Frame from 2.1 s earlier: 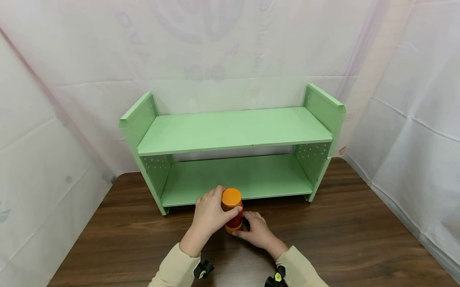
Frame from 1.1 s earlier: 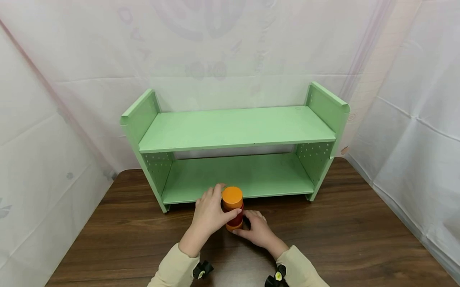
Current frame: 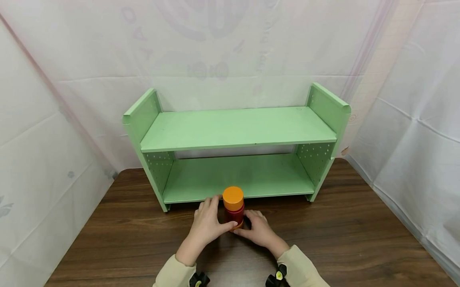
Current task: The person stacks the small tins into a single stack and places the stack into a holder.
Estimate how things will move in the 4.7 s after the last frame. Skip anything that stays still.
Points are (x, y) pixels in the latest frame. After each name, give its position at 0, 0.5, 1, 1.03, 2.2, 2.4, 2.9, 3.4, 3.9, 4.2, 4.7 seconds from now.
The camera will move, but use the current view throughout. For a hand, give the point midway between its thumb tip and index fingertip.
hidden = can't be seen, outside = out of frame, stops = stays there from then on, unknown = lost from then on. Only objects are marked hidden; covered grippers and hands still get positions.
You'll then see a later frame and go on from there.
left hand: (223, 210) (222, 215) (222, 222) (222, 222) (224, 224) (224, 223) (225, 222) (226, 222) (226, 222) (225, 224) (225, 228)

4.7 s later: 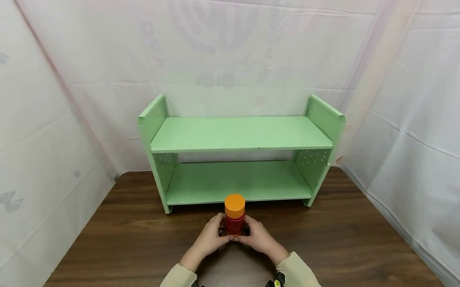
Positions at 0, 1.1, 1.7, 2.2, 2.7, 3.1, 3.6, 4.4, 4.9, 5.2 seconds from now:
stack of orange and red tins: (235, 216) (233, 225) (231, 234) (232, 238) (234, 240) (234, 241) (235, 238) (241, 231) stops
left hand: (226, 229) (225, 239) (224, 250) (226, 256) (227, 257) (228, 257) (228, 254) (235, 248) (237, 248) (238, 249)
right hand: (228, 229) (224, 240) (224, 251) (226, 256) (226, 258) (226, 258) (227, 255) (234, 249) (236, 250) (238, 250)

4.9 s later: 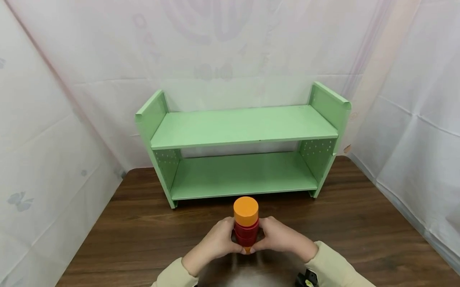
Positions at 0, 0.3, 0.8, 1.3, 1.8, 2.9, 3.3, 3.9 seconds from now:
stack of orange and red tins: (247, 224) (248, 224) (248, 224) (244, 229) (243, 227) (242, 211) (242, 203) (245, 190)
left hand: (241, 242) (242, 242) (242, 244) (239, 250) (240, 249) (238, 232) (240, 223) (241, 213)
right hand: (240, 243) (242, 243) (243, 245) (238, 251) (238, 250) (237, 235) (238, 227) (240, 216)

